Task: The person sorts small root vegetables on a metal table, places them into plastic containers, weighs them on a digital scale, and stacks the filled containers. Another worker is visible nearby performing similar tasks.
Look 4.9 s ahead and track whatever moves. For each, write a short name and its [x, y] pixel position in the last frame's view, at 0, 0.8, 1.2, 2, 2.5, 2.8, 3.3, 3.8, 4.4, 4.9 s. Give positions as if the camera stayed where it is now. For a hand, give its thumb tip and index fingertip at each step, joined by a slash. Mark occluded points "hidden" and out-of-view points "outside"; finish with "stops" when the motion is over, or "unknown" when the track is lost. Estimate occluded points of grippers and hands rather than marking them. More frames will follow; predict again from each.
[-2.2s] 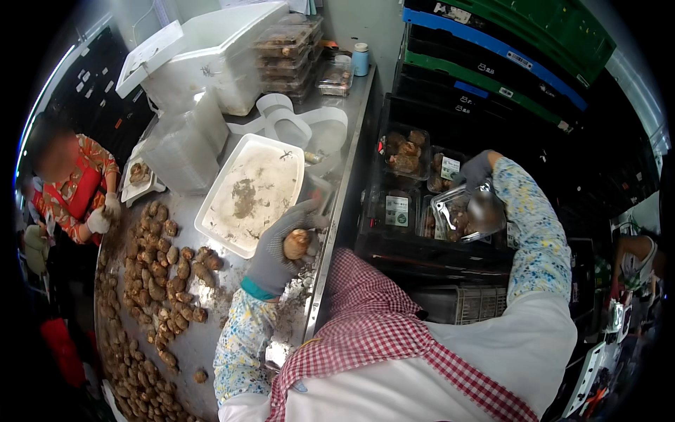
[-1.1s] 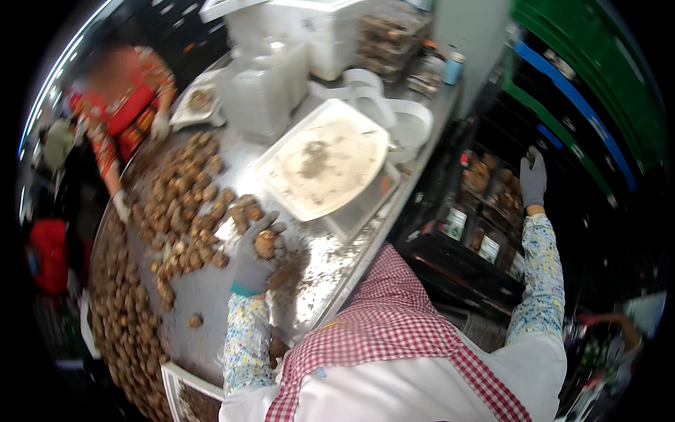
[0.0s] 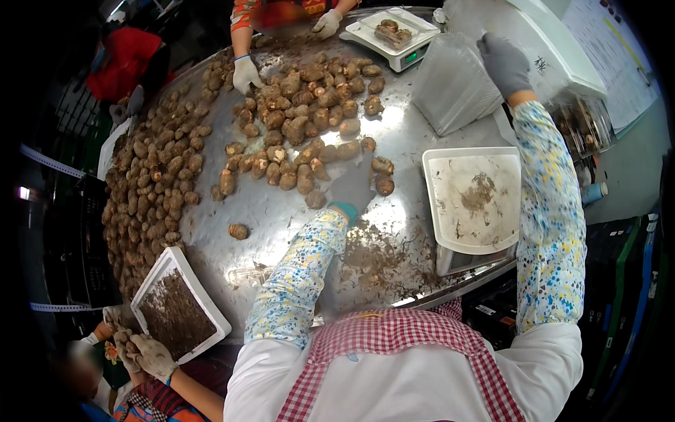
small taro with pale tip: [391, 249] [445, 226] [469, 228] stops
oblong brown taro: hidden [470, 186] [494, 232] stops
brown taro root: [385, 186] [385, 186] [373, 191] [344, 204] [394, 200] [429, 201] [484, 201] stops
round brown taro: [383, 166] [383, 166] [383, 172] [382, 182] [427, 232] [506, 216] [505, 206] stops
round brown taro: hidden hidden hidden hidden hidden hidden hidden [366, 240] [386, 251] [383, 251]
left hand: [377, 182]/[362, 155] [463, 212]/[467, 195] [413, 158]/[417, 140] [343, 216]/[351, 199] [388, 209]/[393, 186] [489, 223]/[493, 193] [322, 200]/[320, 182] [350, 240]/[371, 234] [375, 253]/[383, 261] [321, 182]/[308, 165]
right hand: [478, 43]/[486, 42] [480, 244]/[485, 239] [478, 261]/[485, 246] [377, 184]/[384, 169] [453, 229]/[429, 219] [511, 218]/[522, 204] [384, 247]/[380, 235] [392, 253]/[395, 221] [393, 258]/[384, 235] [380, 267]/[380, 235]

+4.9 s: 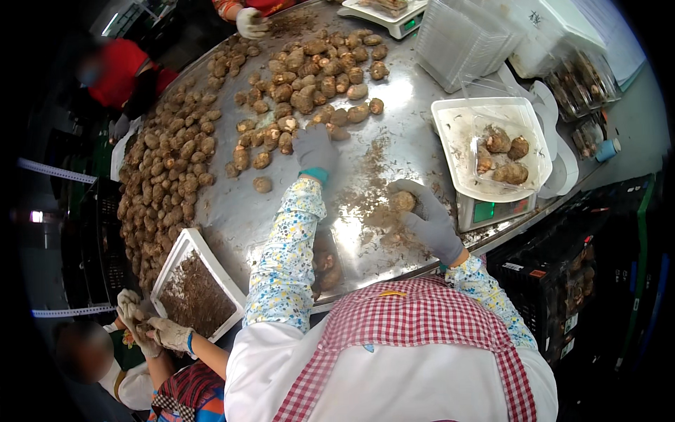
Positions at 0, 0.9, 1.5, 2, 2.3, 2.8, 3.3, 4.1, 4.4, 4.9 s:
round brown taro: [402, 202] [417, 229] [432, 226] hidden hidden hidden hidden hidden hidden hidden
oval brown taro: hidden [397, 197] [426, 197] [502, 147] [501, 148] [501, 148] hidden hidden hidden hidden
slender brown taro: hidden hidden hidden hidden hidden [422, 188] [449, 166] [486, 134] stops
long taro with pale end: hidden hidden hidden hidden hidden hidden hidden hidden [350, 146] [408, 209]
left hand: [334, 148]/[320, 132] [391, 206]/[388, 178] [408, 217]/[403, 184] [328, 148]/[318, 130] [342, 134]/[329, 123] [415, 188]/[416, 203] [509, 132]/[492, 110] [324, 127]/[314, 110] [346, 133]/[353, 143] [396, 207]/[410, 198]
right hand: [400, 217]/[397, 186] [419, 207]/[404, 198] [435, 209]/[428, 182] [503, 159]/[512, 140] [474, 173]/[474, 155] [420, 201]/[427, 171] [528, 151]/[538, 137] [400, 243]/[393, 230] [391, 235]/[384, 225] [433, 208]/[431, 186]

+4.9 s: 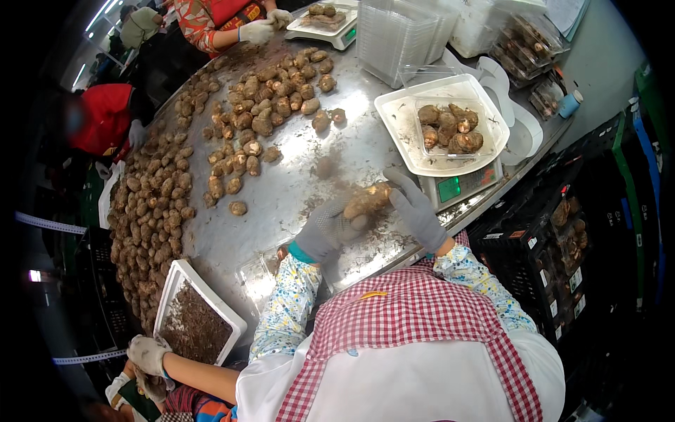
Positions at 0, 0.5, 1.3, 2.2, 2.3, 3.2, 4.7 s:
small taro with pale tip: [429, 136] [429, 136] [429, 136] [429, 136] [429, 136] [399, 194] [395, 220]
long taro with pale end: [367, 199] [384, 195] [479, 129] stops
small round taro: [325, 167] [325, 167] [325, 167] [325, 167] [325, 167] [334, 155] [434, 135]
left hand: [353, 199]/[367, 189] [360, 201]/[377, 190] [352, 196]/[359, 188] [341, 194]/[350, 185] [343, 194]/[352, 186] [333, 155]/[322, 134] [438, 142]/[441, 122]
right hand: [390, 193]/[386, 175] [399, 204]/[392, 178] [501, 133]/[506, 128] [523, 134]/[522, 126] [493, 115]/[497, 109] [391, 180]/[384, 178] [386, 222]/[385, 200]

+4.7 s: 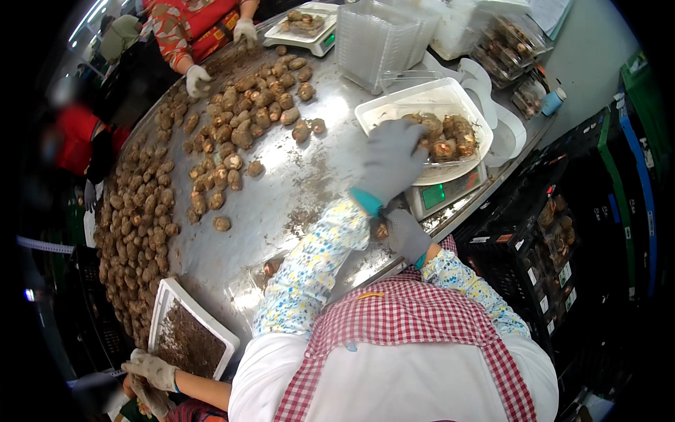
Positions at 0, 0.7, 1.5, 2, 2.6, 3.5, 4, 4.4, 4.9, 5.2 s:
clear plastic clamshell box: [440, 138] [440, 138] [440, 138] [440, 138] [440, 138] [440, 138] [420, 139] [433, 138] stops
small taro with pale tip: [381, 229] [356, 220] [345, 204] [357, 188] [374, 164] [324, 202] [305, 217] [292, 228] stops
small round taro: [418, 142] [412, 147] [423, 148] [428, 141] [437, 192] [331, 177] [309, 184] [293, 189] stops
plump tapered taro: [289, 116] [289, 116] [289, 116] [290, 117] [401, 155] [424, 149] stops
left hand: [422, 151]/[424, 130] [355, 223]/[351, 203] [345, 192]/[346, 197] [310, 130]/[297, 122] [397, 170]/[390, 139] [325, 172]/[335, 159] [289, 183]/[274, 171] [438, 147]/[426, 133] [436, 154]/[433, 142] [336, 105]/[333, 93]
right hand: [371, 232]/[370, 210] [364, 216]/[353, 213] [420, 156]/[418, 137] [431, 137]/[434, 118] [443, 164]/[430, 171] [492, 76]/[487, 59] [449, 71]/[443, 87] [465, 62]/[451, 66] [466, 62]/[448, 68] [491, 66]/[467, 67]

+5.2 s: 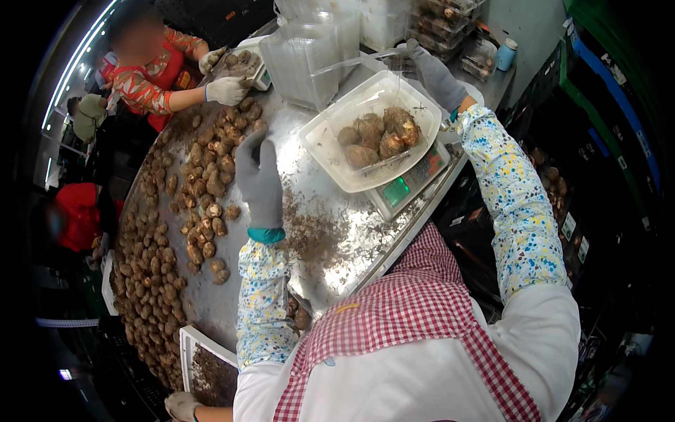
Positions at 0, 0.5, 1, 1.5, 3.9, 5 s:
clear plastic clamshell box: [380, 137] [379, 134] [379, 133] [378, 134] [568, 213] hidden
clear clamshell box of taro: [238, 64] [238, 64] [238, 64] [238, 64] [238, 64] [266, 181]
left hand: [266, 142]/[263, 132] [300, 170]/[292, 154] [350, 169]/[345, 158] [289, 181]/[285, 172] [272, 204]/[281, 195] [239, 202]/[240, 198]
right hand: [411, 45]/[391, 55] [424, 117]/[412, 110] [427, 137]/[422, 137] [468, 105]/[461, 102] [593, 182]/[600, 180] [269, 147]/[269, 133]

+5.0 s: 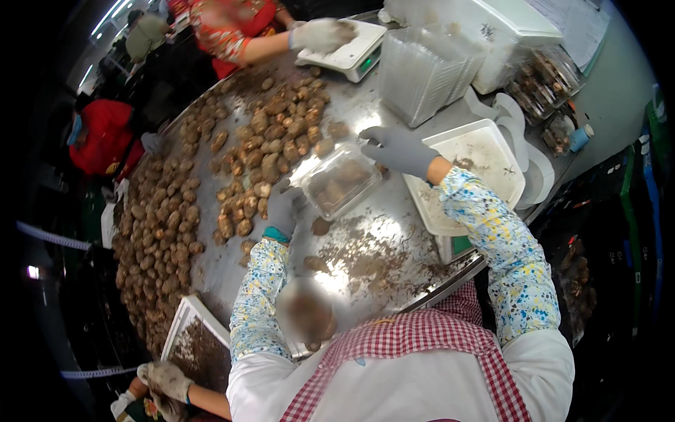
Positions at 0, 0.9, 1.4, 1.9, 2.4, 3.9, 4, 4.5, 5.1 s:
clear clamshell box of taro: [340, 181] [347, 216] [356, 243] [377, 250] [427, 225] [477, 186] [479, 183] [486, 189] [480, 184]
left hand: [298, 190]/[300, 184] [326, 199]/[322, 193] [337, 207]/[336, 205] [364, 252]/[355, 240] [409, 216]/[395, 190] [443, 219]/[421, 193] [454, 220]/[436, 194] [458, 222]/[456, 215] [446, 208]/[433, 195]
right hand: [365, 152]/[365, 135] [361, 196]/[363, 187] [373, 226]/[380, 220] [382, 243]/[394, 232] [437, 223]/[445, 213] [522, 166]/[522, 156] [514, 169]/[512, 165] [512, 175]/[504, 176] [511, 173]/[505, 171]

